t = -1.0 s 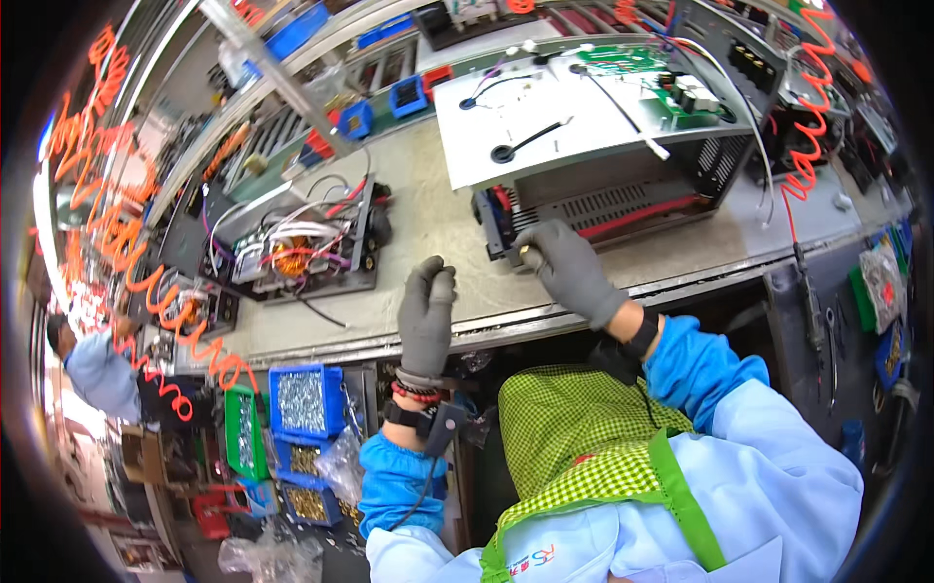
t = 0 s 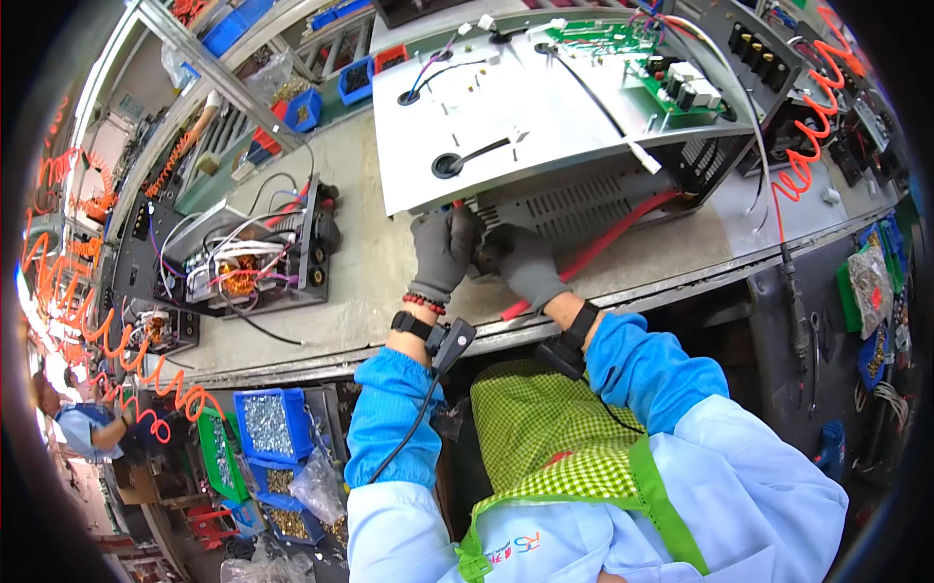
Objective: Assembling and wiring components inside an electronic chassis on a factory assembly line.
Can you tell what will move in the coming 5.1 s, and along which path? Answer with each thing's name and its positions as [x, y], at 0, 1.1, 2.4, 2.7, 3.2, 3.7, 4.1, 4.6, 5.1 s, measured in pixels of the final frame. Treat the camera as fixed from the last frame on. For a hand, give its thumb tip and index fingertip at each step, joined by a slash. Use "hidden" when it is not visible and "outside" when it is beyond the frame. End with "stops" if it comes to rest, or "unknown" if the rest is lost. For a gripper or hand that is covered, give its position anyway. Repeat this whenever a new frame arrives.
right hand: [487, 249]/[491, 243] [481, 254]/[479, 243] [489, 250]/[487, 236] [486, 252]/[482, 235] [485, 271]/[477, 242] [485, 259]/[483, 245] [484, 251]/[476, 239] stops

